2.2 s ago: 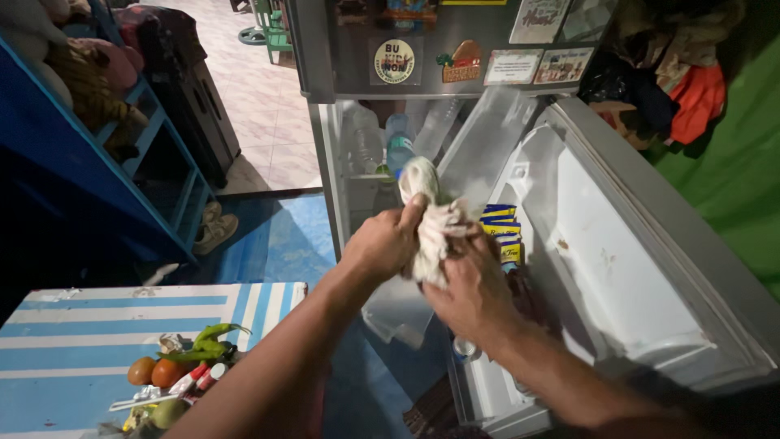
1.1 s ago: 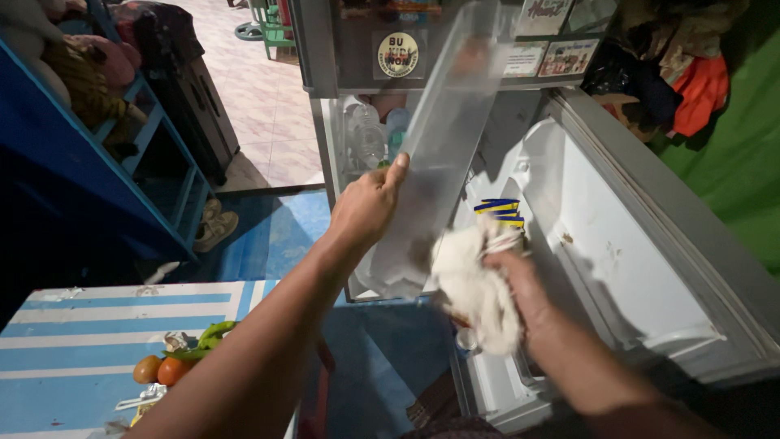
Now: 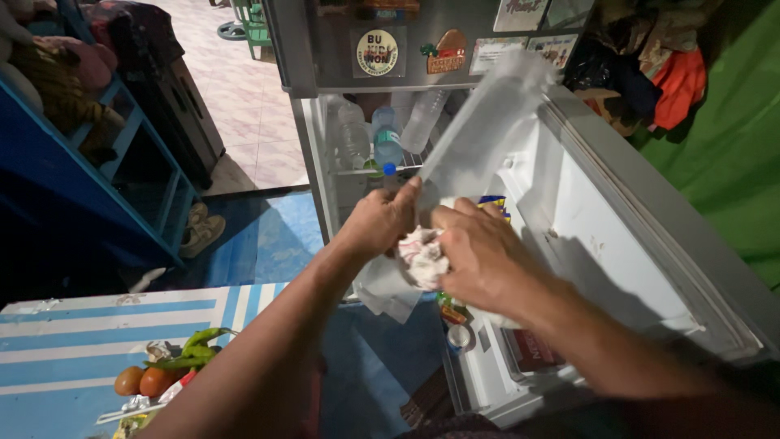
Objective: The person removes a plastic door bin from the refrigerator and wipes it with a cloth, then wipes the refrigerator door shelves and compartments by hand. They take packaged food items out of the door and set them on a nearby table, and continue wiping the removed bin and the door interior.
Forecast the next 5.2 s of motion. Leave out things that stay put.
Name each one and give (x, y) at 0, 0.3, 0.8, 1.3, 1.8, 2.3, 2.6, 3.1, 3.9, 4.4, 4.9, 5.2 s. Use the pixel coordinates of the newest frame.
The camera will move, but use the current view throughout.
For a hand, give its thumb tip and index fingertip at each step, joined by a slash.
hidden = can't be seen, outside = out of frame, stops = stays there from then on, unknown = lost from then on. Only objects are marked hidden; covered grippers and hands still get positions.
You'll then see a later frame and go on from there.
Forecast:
clear plastic door bin: (458, 180) (480, 167) (446, 153) (447, 225) (431, 229) (358, 200) (311, 211) (380, 224) (405, 220) (411, 235) (411, 243) (416, 253)
white cloth with red stripe: (431, 254) (426, 288) (488, 250) (574, 175) (578, 161) (507, 255) (492, 268) (389, 172) (439, 152) (451, 202) (458, 209) (484, 160)
left hand: (414, 181)/(407, 225) (429, 179)/(424, 199) (407, 166)/(410, 189) (400, 246)/(404, 237) (378, 234)/(357, 246) (404, 252)/(385, 239) (369, 240)/(353, 211) (394, 275)/(408, 247) (400, 266)/(406, 246) (390, 274)/(403, 255) (386, 269)/(398, 259) (386, 279)/(398, 268)
right hand: (426, 275)/(437, 259) (412, 291)/(426, 283) (471, 245)/(463, 238) (587, 140)/(567, 137) (552, 167)/(574, 170) (494, 237)/(501, 239) (475, 242)/(511, 229) (378, 158)/(392, 155) (432, 130)/(439, 140) (444, 182)/(473, 198) (435, 186)/(457, 189) (471, 132)/(485, 139)

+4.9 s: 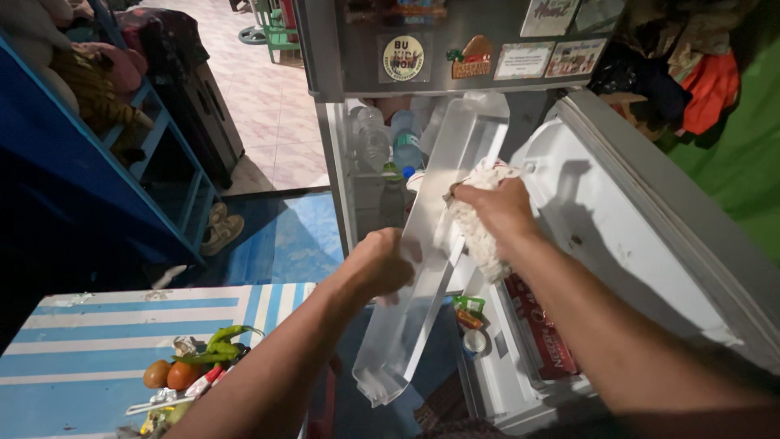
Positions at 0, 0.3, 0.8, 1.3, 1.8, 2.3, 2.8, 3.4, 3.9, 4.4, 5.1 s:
clear plastic door bin: (430, 246) (435, 256) (417, 191) (406, 184) (421, 192) (386, 176) (418, 186) (388, 202) (434, 249) (413, 267) (410, 259)
white cloth with red stripe: (478, 213) (505, 164) (455, 255) (459, 243) (465, 209) (482, 301) (468, 226) (484, 242) (492, 175) (484, 213) (506, 202)
left hand: (405, 271)/(417, 262) (405, 282)/(416, 271) (407, 238)/(411, 221) (414, 236)/(416, 215) (436, 234)/(438, 215) (400, 221)/(409, 199) (440, 234)/(440, 217) (399, 224)/(409, 216) (421, 292)/(434, 280) (415, 249)/(436, 208) (411, 241)/(420, 216)
right hand: (455, 190)/(477, 193) (493, 137)/(507, 143) (441, 249)/(438, 247) (449, 242)/(447, 229) (450, 198)/(460, 201) (464, 293)/(466, 286) (454, 218)/(474, 218) (509, 206)/(475, 222) (508, 129)/(508, 153) (456, 188)/(469, 197) (495, 152)/(476, 159)

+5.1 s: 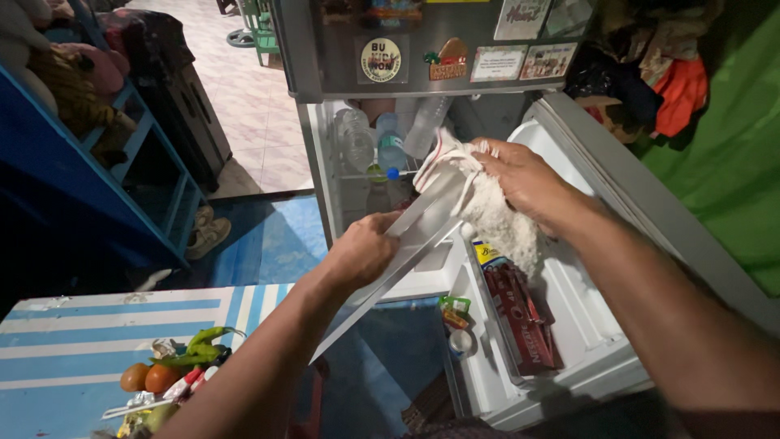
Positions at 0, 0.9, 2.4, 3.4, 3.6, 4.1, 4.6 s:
clear plastic door bin: (392, 259) (390, 224) (418, 217) (396, 212) (387, 216) (417, 209) (372, 213)
white cloth with red stripe: (485, 201) (425, 224) (466, 202) (448, 183) (490, 184) (367, 215) (497, 234)
left hand: (393, 241)/(402, 216) (373, 175)/(382, 164) (280, 143)/(285, 165) (256, 199)/(274, 217) (245, 205)/(268, 225) (265, 208)/(280, 226) (225, 160)/(244, 179)
right hand: (473, 152)/(456, 160) (409, 230)/(415, 206) (488, 233)/(479, 203) (442, 200)/(441, 186) (488, 189)/(493, 176) (375, 237)/(371, 218) (527, 178)/(509, 191)

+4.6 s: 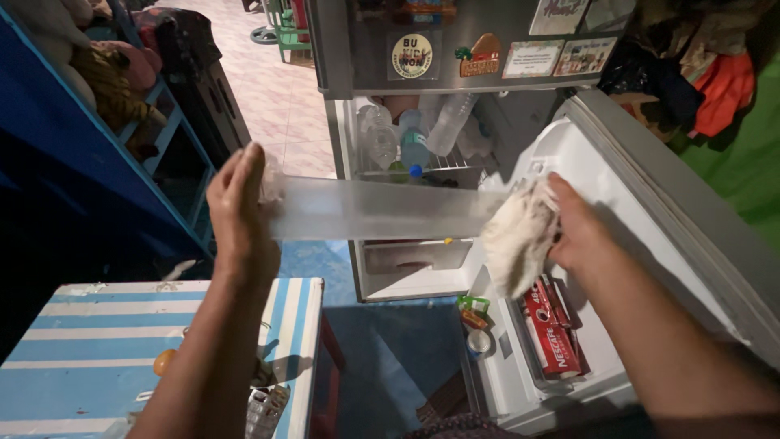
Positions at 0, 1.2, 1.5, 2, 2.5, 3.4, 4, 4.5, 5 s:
clear plastic door bin: (396, 210) (417, 198) (430, 203) (468, 201) (453, 203) (492, 194) (493, 188) (450, 211) (437, 192)
white cloth with red stripe: (522, 234) (589, 189) (497, 184) (390, 200) (497, 198) (402, 215) (395, 215) (510, 210) (610, 211)
left hand: (257, 155)/(273, 174) (300, 204)/(310, 179) (331, 195)/(339, 174) (349, 162)/(369, 164) (329, 162)/(353, 168) (356, 163)/(380, 165) (346, 169)/(369, 171) (326, 185)/(349, 186) (295, 202)/(317, 197)
right hand: (555, 177)/(535, 191) (596, 147)/(626, 153) (500, 194)/(520, 169) (402, 247)/(394, 209) (504, 217)/(496, 183) (405, 254)/(384, 221) (390, 236)/(382, 200) (526, 221)/(509, 188) (630, 194)/(620, 181)

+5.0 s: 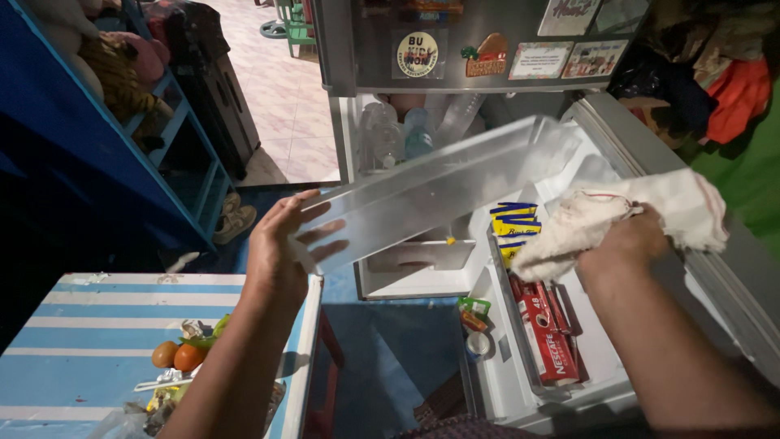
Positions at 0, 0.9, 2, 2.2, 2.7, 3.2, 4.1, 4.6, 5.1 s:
clear plastic door bin: (439, 193) (487, 157) (449, 175) (449, 191) (445, 202) (461, 195) (475, 214) (431, 191) (350, 129)
white cloth with red stripe: (615, 217) (479, 203) (457, 234) (516, 171) (549, 161) (622, 125) (571, 124) (527, 148) (439, 245)
left hand: (296, 198)/(318, 195) (352, 201)/(366, 189) (404, 200)/(404, 216) (404, 211)/(398, 230) (391, 208)/(384, 226) (395, 208)/(387, 223) (384, 227)/(387, 235) (383, 220)/(391, 220) (337, 148)/(354, 153)
right hand: (636, 200)/(627, 186) (469, 179)/(465, 177) (438, 209)/(443, 201) (518, 138)/(519, 147) (542, 133)/(538, 148) (579, 125)/(629, 100) (588, 86)/(565, 104) (558, 121)/(530, 117) (426, 221)/(417, 236)

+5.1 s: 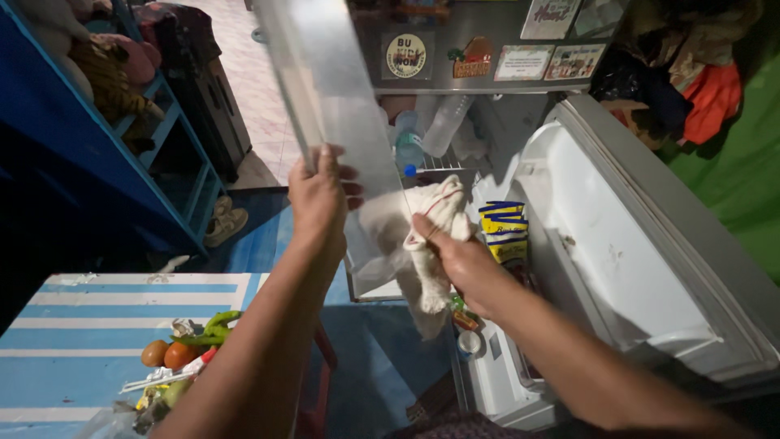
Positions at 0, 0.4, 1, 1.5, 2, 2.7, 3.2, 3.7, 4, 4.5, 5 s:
clear plastic door bin: (341, 128) (336, 124) (334, 113) (289, 111) (281, 105) (328, 107) (366, 117) (356, 122) (389, 121) (364, 119) (362, 123)
white cloth with red stripe: (429, 241) (438, 228) (458, 239) (453, 242) (462, 231) (465, 178) (441, 283) (497, 180) (444, 290) (487, 188) (451, 274)
left hand: (329, 147)/(345, 152) (323, 152)/(342, 158) (329, 139)/(348, 144) (302, 148)/(318, 151) (294, 143)/(310, 146) (317, 116)/(324, 140) (358, 126)/(359, 156) (324, 123)/(342, 147) (366, 119)/(375, 150) (328, 118)/(350, 140) (334, 122)/(354, 146)
right hand: (416, 218)/(407, 234) (412, 221)/(409, 233) (470, 187)/(444, 209) (440, 226)/(427, 229) (444, 239)/(432, 239) (447, 209)/(457, 230) (401, 255)/(397, 258) (471, 175)/(466, 180) (410, 277)/(408, 263) (487, 170)/(477, 187) (432, 258)/(435, 258)

